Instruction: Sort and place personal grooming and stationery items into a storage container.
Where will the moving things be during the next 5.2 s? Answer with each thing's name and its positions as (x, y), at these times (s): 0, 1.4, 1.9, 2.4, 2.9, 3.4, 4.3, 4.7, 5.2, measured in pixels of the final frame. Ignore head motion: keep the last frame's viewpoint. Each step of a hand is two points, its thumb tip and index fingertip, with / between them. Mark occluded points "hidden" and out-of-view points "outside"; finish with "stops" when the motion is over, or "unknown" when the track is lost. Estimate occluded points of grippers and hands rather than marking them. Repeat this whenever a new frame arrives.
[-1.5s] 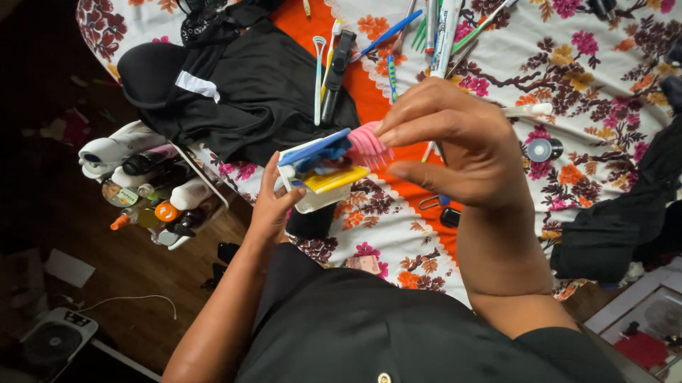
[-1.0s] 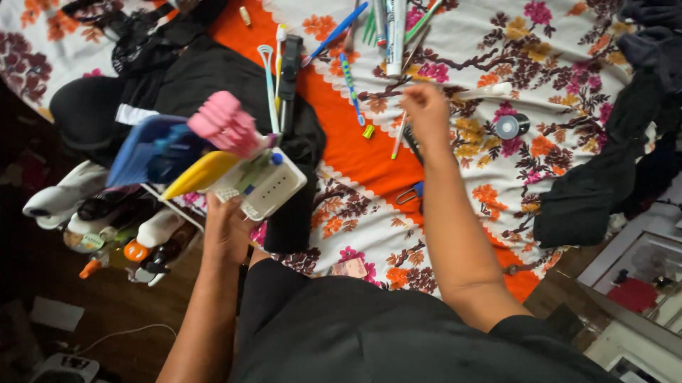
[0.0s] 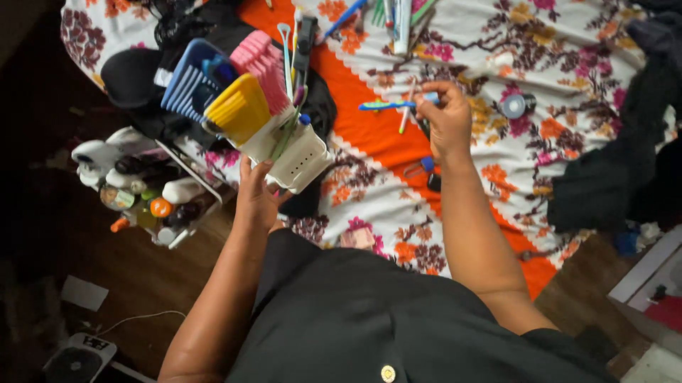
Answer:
white plastic holder with combs: (286, 151) (280, 152) (275, 150) (271, 144) (270, 146) (278, 149) (275, 150) (275, 155) (276, 157)
pink comb: (261, 64) (231, 92) (232, 94) (264, 77) (269, 71) (286, 85) (288, 80) (304, 82) (306, 85)
blue and green toothbrush: (396, 104) (306, 145) (296, 133) (285, 129) (269, 143) (275, 141) (263, 150) (259, 153) (255, 156)
white marker with blue cap: (298, 128) (283, 140) (278, 138) (284, 129) (300, 98) (318, 91) (354, 136) (349, 139) (342, 142)
left hand: (268, 164)/(256, 145) (257, 176)/(246, 149) (253, 167)/(244, 149) (258, 158)/(240, 135) (256, 157)/(236, 135) (260, 162)/(240, 142) (262, 160)/(241, 142) (267, 163)/(244, 138) (266, 164)/(244, 138)
right hand: (419, 100)/(427, 87) (398, 135)/(398, 130) (327, 63)/(327, 44) (308, 97)/(305, 80) (317, 95)/(320, 77) (294, 105)/(295, 83) (297, 144)/(276, 116) (293, 153)/(286, 135) (290, 143)/(285, 131)

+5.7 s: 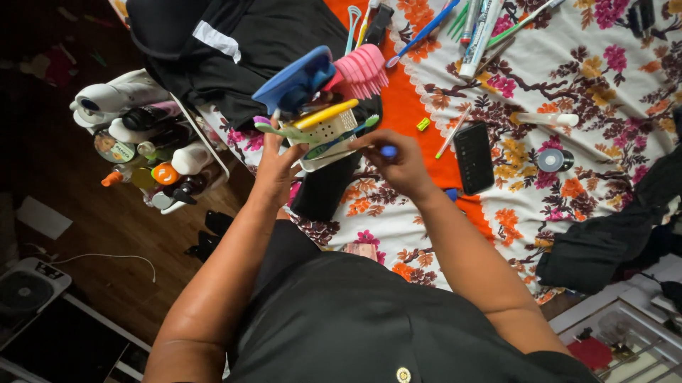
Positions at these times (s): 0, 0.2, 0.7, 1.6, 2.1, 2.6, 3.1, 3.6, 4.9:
pink comb: (361, 71) (354, 70) (359, 72) (361, 76) (355, 74) (341, 71) (332, 70) (340, 73) (332, 76)
blue and green toothbrush: (341, 137) (342, 137) (346, 139) (347, 136) (346, 136) (337, 138) (336, 137) (360, 139) (295, 138)
white marker with blue cap: (386, 153) (369, 160) (361, 164) (367, 147) (387, 137) (351, 145) (338, 150) (342, 145) (331, 139)
blue toothbrush: (423, 33) (423, 33) (423, 33) (423, 33) (423, 33) (423, 33) (423, 33) (423, 33) (431, 106)
right hand: (363, 153)/(359, 145) (352, 159)/(346, 141) (344, 161)/(340, 152) (391, 141)/(381, 128) (399, 126)/(396, 128) (360, 140)/(368, 119) (372, 121)/(368, 110) (387, 135)/(394, 131) (462, 108)/(480, 102)

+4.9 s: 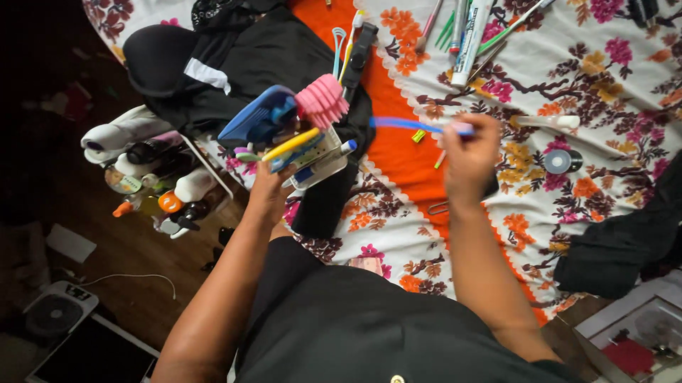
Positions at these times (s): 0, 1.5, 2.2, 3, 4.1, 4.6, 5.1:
pink comb: (322, 101) (278, 99) (279, 156) (371, 185) (393, 114) (383, 110) (357, 104)
blue and green toothbrush: (290, 162) (275, 161) hidden hidden hidden hidden hidden
blue toothbrush: (420, 126) (278, 158) hidden hidden (301, 175) (301, 171) (286, 171)
green and white toothbrush with dark bristles: (514, 27) (514, 34) (403, 110) (354, 100) (339, 175) (302, 163) hidden
left hand: (293, 167)/(278, 147) (285, 169)/(283, 150) (272, 184)/(281, 151) (312, 192)/(280, 148) (320, 174)/(289, 131) (319, 172)/(288, 131) (309, 162)/(296, 132)
right hand: (448, 128)/(466, 120) (479, 54)/(483, 60) (351, 134)/(347, 122) (331, 139)/(320, 138) (346, 179)/(371, 157) (324, 176)/(321, 166) (308, 182)/(301, 148)

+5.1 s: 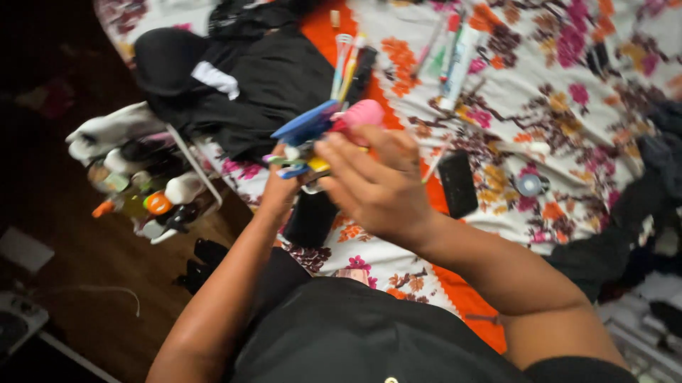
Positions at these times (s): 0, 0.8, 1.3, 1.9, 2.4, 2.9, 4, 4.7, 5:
pink comb: (362, 115) (328, 148) (341, 134) (349, 122) (344, 128) (326, 129) (322, 162) (335, 93) (337, 92)
white marker with blue cap: hidden (339, 177) (341, 171) (333, 170) (341, 167) (334, 164) (344, 174) (331, 151) (332, 152)
blue toothbrush: (292, 172) (283, 176) (277, 178) (285, 172) (279, 176) (267, 172) hidden (292, 148) (291, 149)
green and white toothbrush with dark bristles: hidden hidden (299, 155) (309, 141) (302, 148) hidden hidden (300, 106) (303, 106)
grey marker with red cap: (450, 48) (450, 48) (445, 102) (340, 178) (348, 171) (331, 177) (350, 182) (325, 162) (326, 164)
pink makeup brush: (429, 46) (429, 46) (429, 46) (429, 46) (429, 46) (429, 46) (405, 102) (423, 158) (392, 168)
clear pen with blue tip: hidden hidden hidden hidden hidden hidden hidden (409, 127) (395, 172)
left hand: (313, 166)/(301, 137) (293, 170)/(295, 162) (302, 173)/(291, 148) (312, 169)/(296, 141) (303, 175)/(293, 147) (292, 170)/(293, 154) (286, 172)/(279, 147) (297, 155)/(280, 129) (296, 157)/(270, 128)
right hand: (328, 176)/(325, 142) (431, 82)/(448, 61) (461, 106)/(457, 99) (363, 174)/(360, 165) (378, 160)/(378, 153) (418, 121)/(416, 118) (391, 119)/(397, 97) (414, 162)/(417, 157) (416, 172)/(417, 167)

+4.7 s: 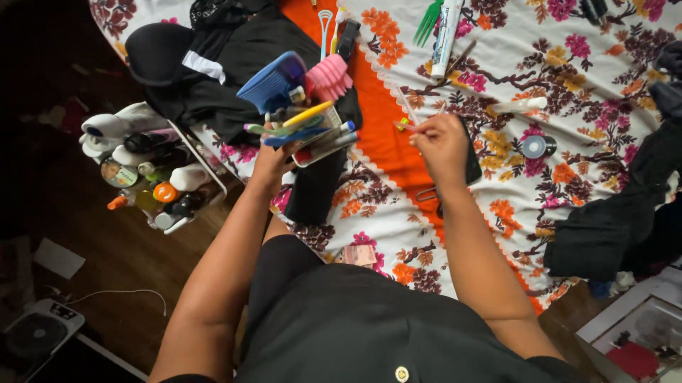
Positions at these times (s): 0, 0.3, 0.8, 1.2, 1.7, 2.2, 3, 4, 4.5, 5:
white plastic holder with combs: (314, 136) (313, 139) (314, 145) (308, 146) (310, 130) (318, 136) (278, 132) (288, 110) (289, 115) (283, 120)
pink comb: (328, 79) (330, 78) (329, 92) (320, 114) (345, 125) (344, 97) (255, 75) (283, 35) (272, 52) (243, 65)
white marker with blue cap: (330, 136) (332, 138) (332, 141) (336, 139) hidden hidden (301, 117) (307, 105) stops
blue toothbrush: (293, 137) (293, 139) (290, 147) (288, 147) (287, 147) (285, 147) (248, 158) (262, 126) (259, 135) (247, 139)
grey marker with red cap: (326, 148) (327, 150) (329, 152) (331, 148) hidden hidden (303, 129) (299, 119) (302, 122) (306, 120)
pink makeup brush: (418, 128) (385, 127) hidden hidden hidden hidden (264, 114) (266, 97) (266, 88) (277, 86)
clear pen with blue tip: (407, 106) (398, 149) stops
green and white toothbrush with pale bristles: hidden hidden hidden hidden outside (405, 57) (272, 116) hidden hidden hidden
pale blue tongue scraper and yellow toothbrush: (329, 34) (329, 34) (329, 34) (329, 34) (329, 34) (329, 34) (332, 40) (323, 57) (307, 82) (292, 88)
black curling iron: (347, 40) (347, 40) (347, 40) (347, 40) (347, 40) (347, 40) (359, 42) (379, 58) stops
left hand: (298, 142)/(280, 121) (298, 145)/(271, 122) (297, 147)/(298, 138) (292, 144)/(292, 133) (306, 159)/(284, 114) (305, 134)/(301, 117) (248, 145)/(252, 138) (273, 118)/(240, 103) (280, 132)/(276, 122) (267, 132)/(263, 120)
right hand: (413, 137)/(415, 132) (410, 141)/(411, 135) (384, 115)/(385, 92) (401, 49)/(402, 38) (383, 5)/outside (414, 91)/(416, 81) (324, 49)/(322, 16) (301, 66)/(308, 47) (332, 69)/(334, 48) (400, 137)/(410, 123)

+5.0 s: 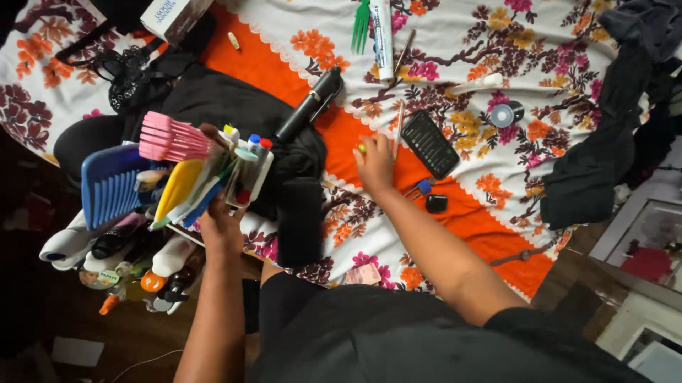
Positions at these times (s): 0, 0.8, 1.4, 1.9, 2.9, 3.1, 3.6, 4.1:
white plastic holder with combs: (232, 176) (247, 195) (301, 218) (328, 199) (328, 198) (329, 199) (321, 200) (315, 213)
pink comb: (173, 138) (172, 142) (272, 167) (320, 150) (339, 152) (334, 150) (318, 150) (322, 158)
white marker with blue cap: (250, 149) (260, 163) hidden hidden hidden hidden hidden hidden
blue toothbrush: (202, 207) (209, 219) (269, 238) (301, 211) (311, 210) (311, 208) (298, 207) hidden
grey marker with red cap: (255, 170) (264, 184) (316, 220) (335, 204) (336, 206) (336, 207) (329, 203) hidden
clear pen with blue tip: (355, 164) (368, 172) hidden hidden hidden hidden hidden hidden
pale blue tongue scraper and yellow toothbrush: (230, 144) (235, 153) (298, 165) (344, 174) (356, 180) (353, 175) (341, 178) hidden
small yellow sharpener: (362, 148) (363, 164) (364, 178) stops
pink pencil with green end: (399, 128) (399, 128) (364, 107) (407, 167) (356, 212) (353, 215) (344, 188) hidden
left hand: (220, 195)/(213, 181) (205, 229)/(219, 209) (261, 231)/(270, 218) (302, 204)/(298, 197) (321, 214)/(297, 187) (319, 214)/(292, 189) (306, 207)/(280, 190) (287, 216)/(284, 213)
right hand: (356, 153)/(361, 137) (372, 180)/(381, 177) (353, 128)/(364, 98) (409, 169)/(403, 160) (375, 208)/(359, 204) (364, 207)/(349, 202) (364, 177)/(358, 170) (336, 182)/(333, 176)

